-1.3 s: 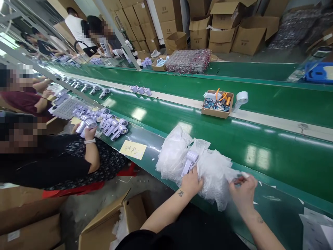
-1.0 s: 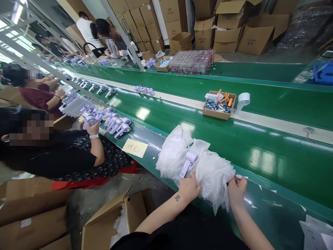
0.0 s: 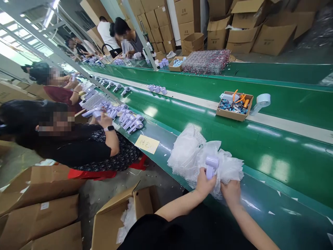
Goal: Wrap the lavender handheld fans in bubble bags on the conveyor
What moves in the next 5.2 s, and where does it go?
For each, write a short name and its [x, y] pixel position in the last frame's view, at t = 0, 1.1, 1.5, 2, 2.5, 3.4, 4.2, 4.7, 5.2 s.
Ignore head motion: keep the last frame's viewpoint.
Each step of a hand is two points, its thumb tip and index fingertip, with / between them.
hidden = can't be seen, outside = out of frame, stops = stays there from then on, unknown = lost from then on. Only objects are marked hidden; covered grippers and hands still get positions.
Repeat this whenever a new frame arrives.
lavender handheld fan: [211, 167] [190, 158] [202, 163] [193, 163] stops
pile of bubble bags: [204, 161] [195, 161] [201, 163] stops
lavender handheld fan: hidden [145, 137] [145, 137] [161, 138] [222, 194] outside outside outside outside
bubble bag: hidden hidden hidden hidden [224, 167] [253, 199] [249, 205] [254, 231] outside
left hand: [214, 177]/[207, 171] [183, 162]/[187, 153] [198, 172]/[200, 160] [161, 142]/[159, 140] [224, 201]/[219, 197] [246, 207]/[247, 210] [230, 221]/[232, 221] [246, 235]/[246, 233] outside
right hand: [219, 179]/[229, 171] [193, 168]/[202, 163] [207, 173]/[222, 171] [219, 179]/[227, 180] [247, 208]/[233, 197] outside/[268, 242] [246, 247]/[249, 239] [250, 237]/[256, 242] outside

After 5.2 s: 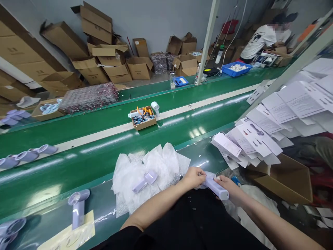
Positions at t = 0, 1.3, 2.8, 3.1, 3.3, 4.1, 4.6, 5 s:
lavender handheld fan: [214, 186] [207, 174] [205, 137] hidden hidden hidden hidden hidden
lavender handheld fan: [79, 207] [79, 207] [79, 207] [79, 207] [79, 207] [138, 176] [214, 171] [207, 173]
bubble bag: [208, 181] [204, 172] [204, 136] hidden hidden hidden hidden hidden
white product box: [227, 144] [223, 144] [203, 139] [195, 119] [196, 118] [202, 113] stops
left hand: [205, 178]/[207, 178] [206, 168]/[200, 165] [204, 158]/[201, 152] [166, 167]/[170, 170] [144, 190]/[150, 191] [135, 186]/[140, 190] [188, 173]/[187, 170] [191, 164]/[191, 166]
right hand: [214, 178]/[218, 181] [233, 151]/[234, 155] [203, 144]/[207, 133] [193, 122]/[195, 113] unknown

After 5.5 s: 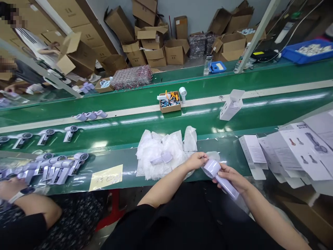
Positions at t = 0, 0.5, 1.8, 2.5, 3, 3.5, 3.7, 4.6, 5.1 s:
lavender handheld fan: [220, 178] [226, 183] [235, 162] [209, 154] [213, 142] [232, 152] hidden hidden hidden
bubble bag: [212, 158] [212, 155] [234, 160] [209, 153] [212, 141] [233, 152] hidden hidden hidden
bubble bag: [190, 140] [190, 140] [190, 140] [190, 140] [190, 140] [190, 140] [190, 140] [199, 138] [201, 143]
white product box: [254, 150] [254, 150] [254, 150] [238, 157] [220, 150] [228, 152] [225, 145] [216, 106] [214, 112]
left hand: [207, 159]/[208, 160] [208, 171]/[211, 172] [227, 170]/[231, 162] [198, 146]/[197, 144] [205, 137]/[204, 134] [235, 157]/[241, 150] [226, 154]/[226, 150] [198, 149]/[198, 139] [207, 141]/[201, 136]
right hand: [220, 174]/[215, 164] [222, 177]/[225, 174] [245, 162]/[245, 163] [236, 169]/[238, 171] [219, 158]/[225, 147] [222, 158]/[226, 150] [223, 157]/[226, 147] [218, 108]/[220, 99] [204, 146]/[202, 141]

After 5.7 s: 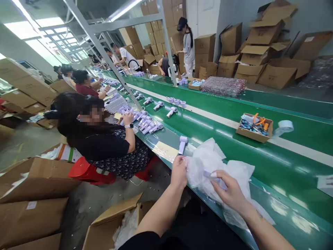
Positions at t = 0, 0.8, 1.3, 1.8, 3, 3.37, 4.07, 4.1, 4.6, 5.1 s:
lavender handheld fan: [183, 144] [189, 153] [209, 198] [259, 240] outside outside [295, 224] [291, 218] [307, 216] [312, 233]
bubble bag: [193, 170] [162, 169] [197, 175] [264, 219] outside outside [314, 230] [311, 226] [325, 223] outside
white product box: hidden hidden hidden hidden outside outside outside outside [274, 219] [275, 217]
left hand: [190, 160]/[187, 159] [168, 158]/[167, 161] [217, 175]/[217, 174] [256, 224]/[255, 223] outside outside [295, 211]/[284, 203] [291, 205]/[281, 198] [304, 204]/[290, 199] outside/[321, 232]
right hand: [214, 177]/[213, 173] [187, 153]/[190, 147] [208, 199]/[211, 181] [256, 221]/[263, 207] outside outside unknown

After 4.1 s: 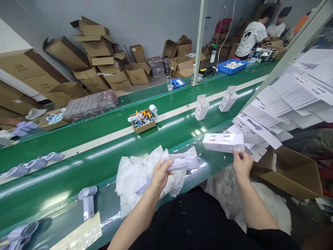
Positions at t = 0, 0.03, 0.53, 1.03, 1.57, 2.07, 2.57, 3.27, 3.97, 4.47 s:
lavender handheld fan: [182, 163] [179, 163] [180, 156] [191, 156] [193, 150] hidden hidden hidden hidden hidden
lavender handheld fan: [88, 201] [88, 201] [88, 201] [88, 201] [88, 201] [88, 201] [93, 201] [203, 152] [211, 160] [207, 178]
bubble bag: [181, 162] [179, 161] [179, 155] [188, 149] [192, 150] hidden hidden hidden hidden hidden
bubble bag: hidden hidden hidden hidden hidden hidden [174, 176] [182, 172] [185, 158] [194, 158]
white product box: [219, 145] [218, 145] [190, 161] [190, 159] [191, 152] [193, 131] [194, 114] stops
left hand: [173, 161]/[172, 160] [170, 161]/[169, 160] [172, 154]/[170, 156] [189, 156]/[187, 156] [200, 165]/[194, 157] [130, 197]/[138, 198] [94, 203]/[89, 209] [190, 187]/[185, 181] [194, 173]/[192, 171] [193, 157]/[194, 159]

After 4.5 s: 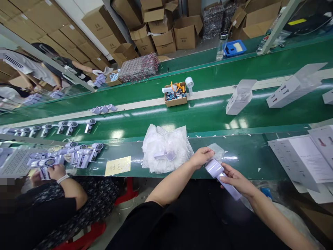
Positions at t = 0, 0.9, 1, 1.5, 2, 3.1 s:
lavender handheld fan: [222, 178] [221, 189] [220, 184] [221, 186] [229, 188] [231, 161]
bubble bag: [215, 153] [210, 154] [212, 152] [213, 159] [222, 171] [224, 158]
left hand: [216, 153]/[215, 154] [206, 170]/[212, 171] [206, 167]/[211, 167] [213, 174]/[213, 176] [220, 174]/[221, 174] [219, 148]/[217, 151]
right hand: [221, 178]/[218, 163] [218, 177]/[219, 169] [218, 175]/[220, 170] [219, 173]/[224, 173] [235, 180]/[237, 185] [308, 174]/[310, 184]

